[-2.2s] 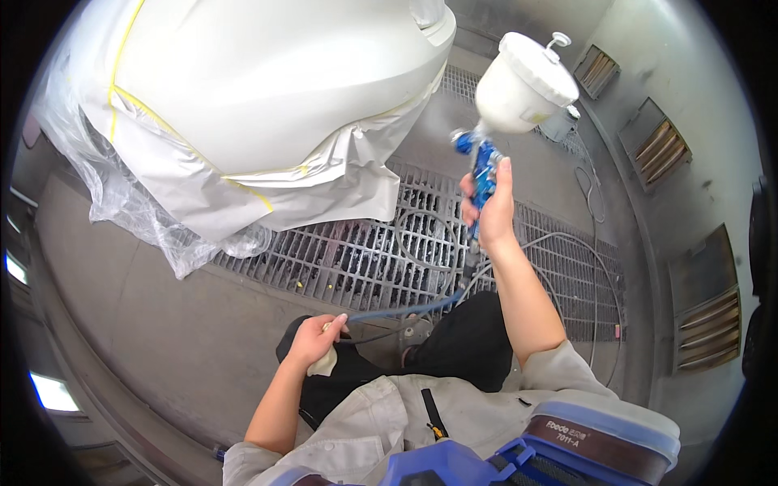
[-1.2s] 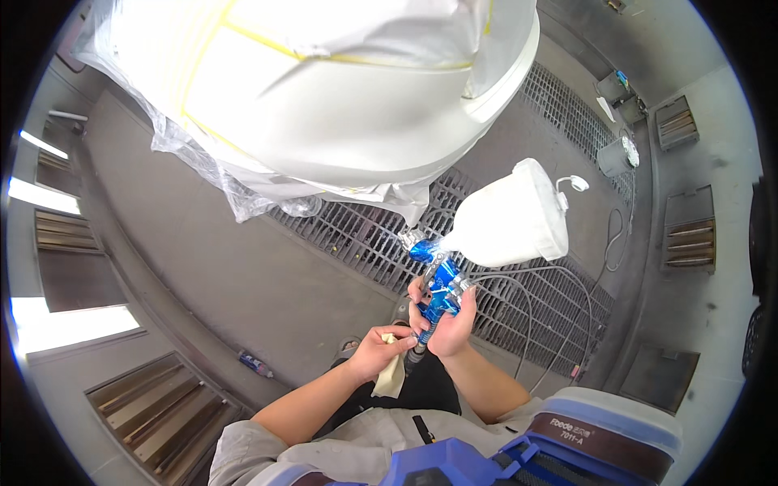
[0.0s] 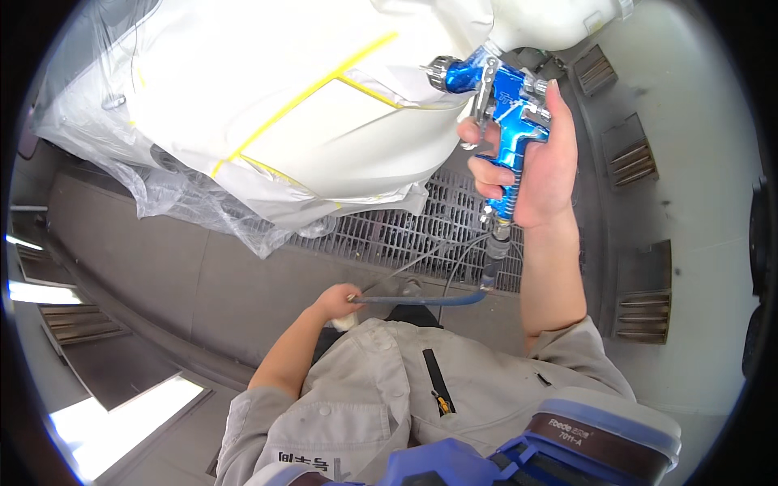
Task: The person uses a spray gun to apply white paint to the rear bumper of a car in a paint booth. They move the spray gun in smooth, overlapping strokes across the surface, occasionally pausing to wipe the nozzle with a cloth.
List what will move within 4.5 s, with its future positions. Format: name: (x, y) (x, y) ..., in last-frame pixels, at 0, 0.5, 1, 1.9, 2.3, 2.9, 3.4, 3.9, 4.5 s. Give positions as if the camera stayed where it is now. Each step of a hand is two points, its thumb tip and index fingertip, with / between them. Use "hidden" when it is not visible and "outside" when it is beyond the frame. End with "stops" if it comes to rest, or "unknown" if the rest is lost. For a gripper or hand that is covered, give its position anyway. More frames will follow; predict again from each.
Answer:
blue spray gun with white cup: (504, 87) (410, 82) (431, 139) (410, 172) (315, 184) (279, 187) (310, 209) (382, 212) (417, 199)
blue and grey air hose: (423, 300) (353, 277) (320, 286) (296, 286) (272, 304) (250, 307) (256, 314) (288, 301) (332, 294)
pale yellow wiping cloth: (345, 322) (302, 338) (277, 344) (273, 356) (256, 372) (256, 386) (261, 388) (266, 367) (286, 343)
left hand: (365, 307)/(360, 302) (299, 313)/(300, 327) (266, 315)/(274, 331) (271, 328)/(268, 340) (248, 345)/(249, 359) (240, 360)/(245, 373) (246, 361)/(250, 374) (260, 339)/(259, 352) (288, 316)/(283, 325)
right hand: (557, 83)/(481, 95) (437, 66)/(390, 95) (456, 140)/(416, 155) (422, 183)/(402, 185) (339, 183)/(309, 212) (294, 187)/(277, 206) (316, 215)/(313, 205) (386, 226)/(371, 222) (447, 203)/(401, 224)

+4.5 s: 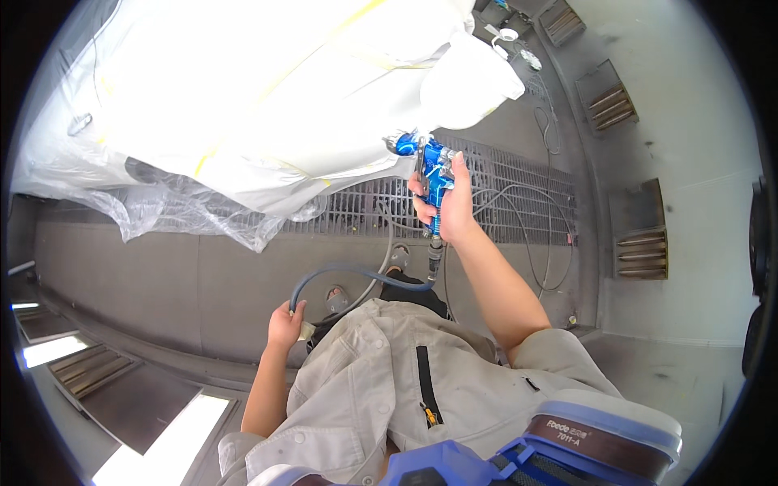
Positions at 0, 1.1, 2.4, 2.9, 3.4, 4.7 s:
blue spray gun with white cup: (429, 152) (458, 127) (453, 157) (474, 151) (504, 130) (521, 88)
blue and grey air hose: (350, 269) (411, 247) (405, 266) (440, 250) (463, 235) (534, 188)
pale yellow wiping cloth: (306, 332) (379, 335) (415, 347) (439, 332) hidden hidden
left hand: (304, 303)/(300, 314) (360, 307)/(364, 318) (388, 330)/(391, 333) (424, 313)/(419, 324) (416, 304)/(408, 308) (501, 254)/(498, 264)
right hand: (460, 152)/(416, 180) (479, 132)/(453, 154) (466, 164)/(452, 155) (490, 153)/(473, 172) (518, 129)/(499, 150) (530, 81)/(523, 103)

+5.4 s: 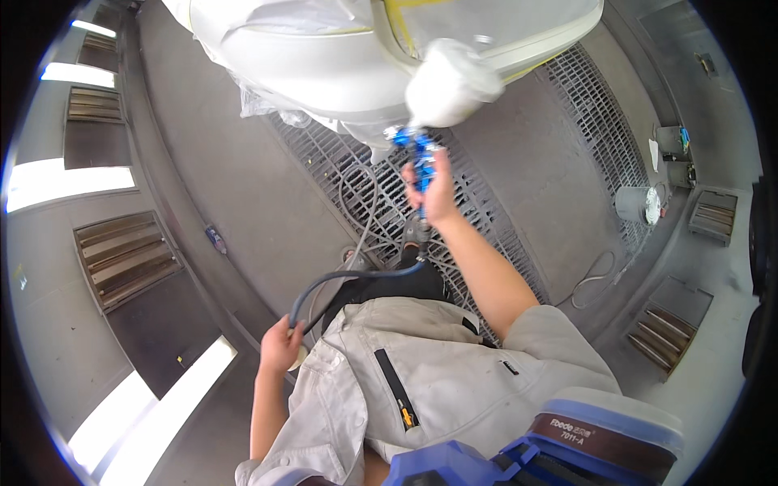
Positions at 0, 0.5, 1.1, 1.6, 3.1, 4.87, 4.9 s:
blue spray gun with white cup: (419, 141) (382, 176) (415, 179) (503, 147) (516, 23) (578, 50) (582, 49)
blue and grey air hose: (346, 275) (289, 275) (327, 262) (401, 247) (539, 227) (560, 194) (563, 190)
pale yellow wiping cloth: (298, 357) (260, 352) (268, 322) (308, 314) hidden hidden hidden
left hand: (302, 325)/(296, 330) (259, 319)/(259, 325) (281, 293)/(277, 298) (328, 284)/(319, 287) (492, 324)/(490, 330) (496, 270)/(488, 276) (498, 265)/(489, 270)
right hand: (444, 149)/(408, 174) (401, 187)/(369, 199) (431, 188)/(400, 197) (518, 157)/(486, 160) (534, 10)/(507, 36) (590, 46)/(572, 59) (597, 45)/(578, 57)

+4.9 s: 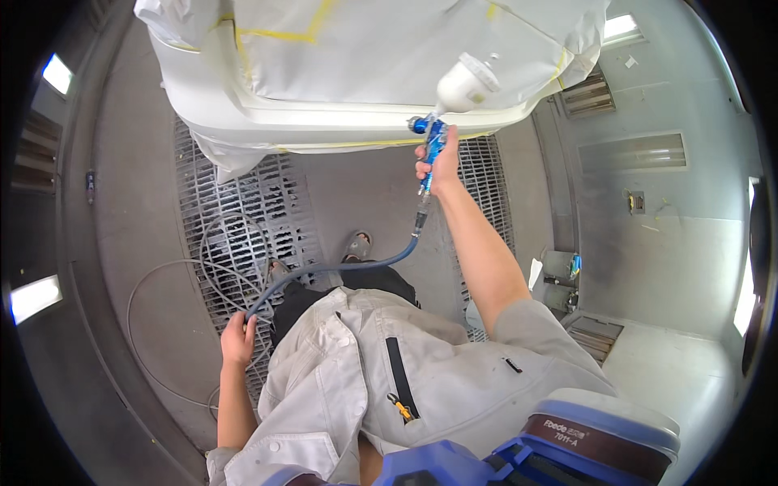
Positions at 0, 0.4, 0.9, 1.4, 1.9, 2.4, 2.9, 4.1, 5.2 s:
blue spray gun with white cup: (434, 126) (507, 137) (514, 140) (411, 144) (495, 165) (312, 180) (401, 189) (444, 195) (539, 166)
blue and grey air hose: (334, 267) (419, 228) (450, 215) (411, 266) (394, 231) (288, 306) (298, 264) (395, 259) (486, 242)
pale yellow wiping cloth: hidden hidden (366, 298) (364, 319) (362, 338) (335, 353) (312, 366) hidden hidden
left hand: (254, 318)/(247, 320) (337, 276)/(323, 281) (366, 269)/(358, 275) (330, 347)/(323, 350) (356, 315)/(353, 324) (260, 394)/(263, 403) (293, 347)/(297, 354) (339, 320)/(331, 328) (451, 304)/(449, 310)
right hand: (455, 126)/(426, 135) (523, 139)/(500, 141) (527, 142)/(505, 147) (426, 148)/(404, 153) (509, 175)/(485, 171) (332, 182)/(307, 198) (415, 201)/(384, 199) (465, 200)/(433, 208) (549, 171)/(532, 174)

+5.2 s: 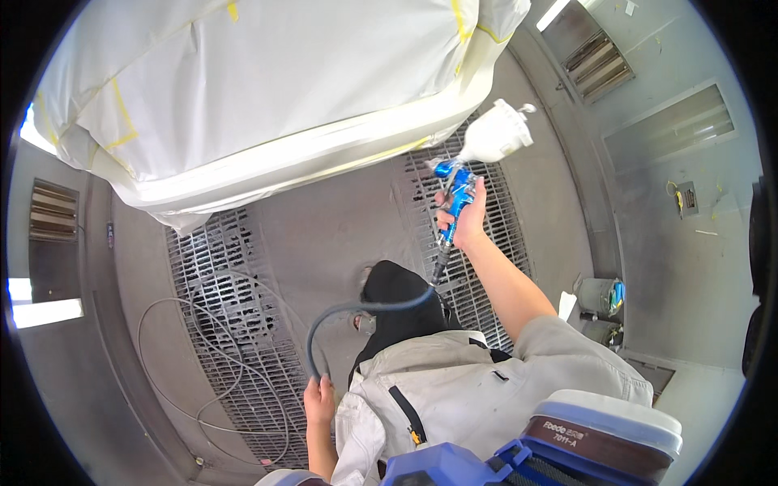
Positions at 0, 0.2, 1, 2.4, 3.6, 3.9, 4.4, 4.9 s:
blue spray gun with white cup: (459, 174) (483, 142) (479, 73) (499, 139) (480, 170) (370, 222) (442, 182) (529, 145)
blue and grey air hose: (355, 306) (398, 300) (518, 208) (482, 251) (401, 279) (350, 331) (436, 284) (503, 247)
left hand: (325, 377)/(328, 383) (343, 386)/(343, 393) (391, 282)/(388, 293) (411, 339)/(401, 351) (392, 364)/(387, 376) (351, 415)/(357, 422) (437, 373)/(432, 385) (460, 327)/(454, 341)
right hand: (483, 178)/(447, 190) (493, 144)/(475, 144) (485, 77)/(480, 75) (517, 136)/(497, 160) (494, 177)/(466, 183) (382, 224)/(365, 227) (461, 182)/(437, 200) (547, 146)/(528, 164)

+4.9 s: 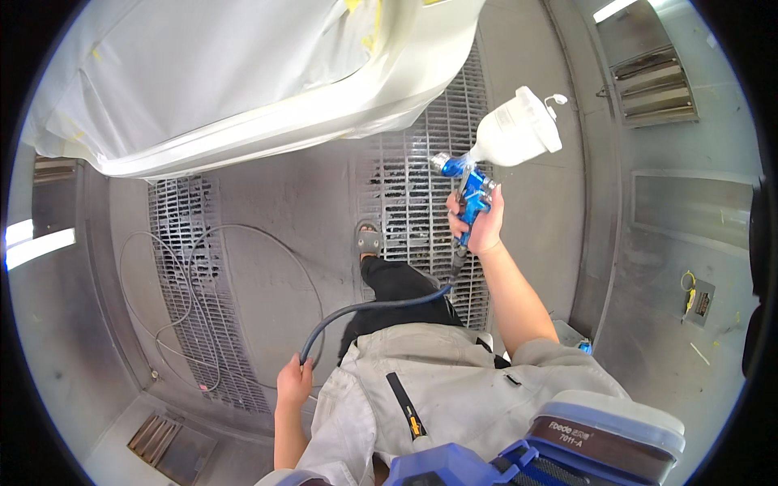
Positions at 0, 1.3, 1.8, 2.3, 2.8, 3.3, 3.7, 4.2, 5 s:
blue spray gun with white cup: (470, 174) (562, 47) (598, 8) (570, 50) (559, 65) (533, 84) (475, 145) (512, 124) (510, 70)
blue and grey air hose: (368, 305) (512, 225) (572, 177) (545, 191) (531, 190) (521, 217) (472, 294) (510, 252) (531, 160)
pale yellow wiping cloth: hidden hidden hidden hidden hidden hidden (512, 374) (554, 324) (581, 252)
left hand: (310, 359)/(303, 368) (453, 322)/(452, 329) (509, 307)/(504, 317) (501, 303)/(498, 318) (506, 308)/(506, 325) (511, 325)/(509, 339) (482, 379)/(495, 374) (535, 313)/(542, 318) (561, 241)/(569, 252)
right hand: (501, 182)/(458, 203) (581, 57)/(554, 74) (616, 16)/(591, 28) (585, 57)/(567, 72) (576, 71)/(552, 86) (549, 86)/(531, 105) (499, 147)/(475, 173) (531, 124)/(511, 146) (522, 68)/(510, 86)

